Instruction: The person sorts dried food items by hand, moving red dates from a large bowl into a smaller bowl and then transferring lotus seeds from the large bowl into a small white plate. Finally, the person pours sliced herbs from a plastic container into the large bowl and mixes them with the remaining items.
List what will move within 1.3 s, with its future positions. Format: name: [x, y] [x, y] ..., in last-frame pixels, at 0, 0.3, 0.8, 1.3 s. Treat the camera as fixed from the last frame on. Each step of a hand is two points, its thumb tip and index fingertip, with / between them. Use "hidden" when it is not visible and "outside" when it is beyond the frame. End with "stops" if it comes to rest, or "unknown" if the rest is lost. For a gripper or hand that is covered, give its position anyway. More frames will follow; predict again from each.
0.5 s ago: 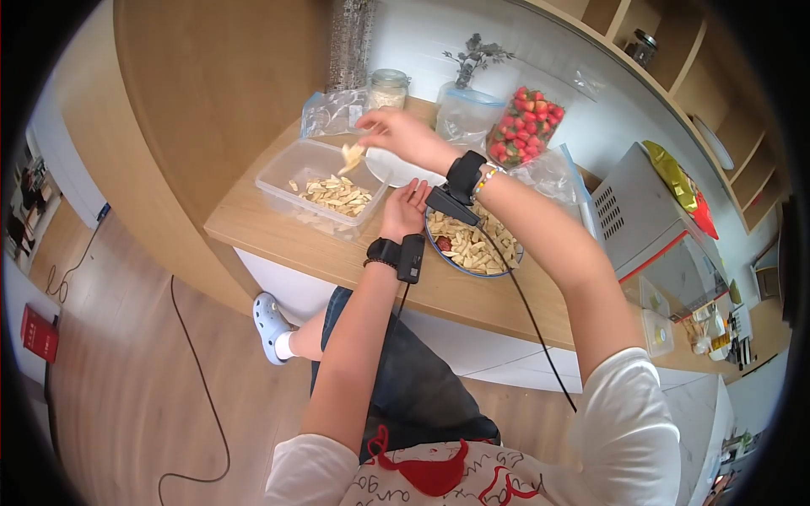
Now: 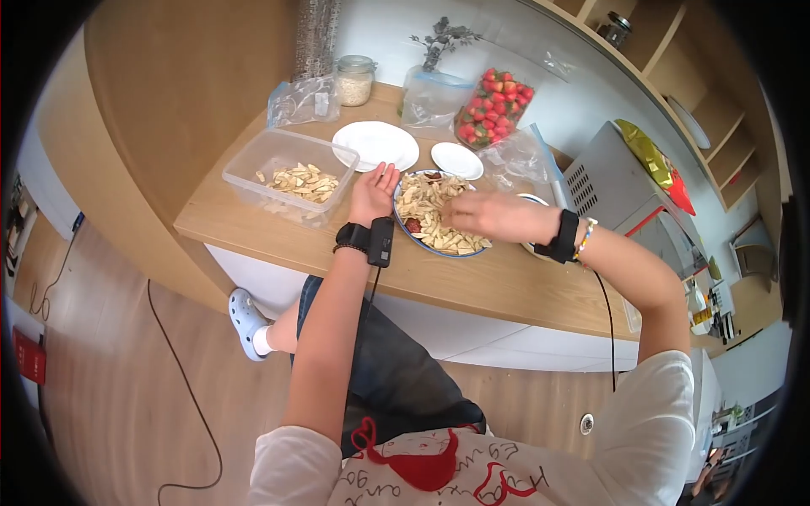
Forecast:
right hand: [468, 228]/[444, 218] [455, 245]/[433, 239] [449, 241]/[443, 233] [418, 162]/[419, 155]

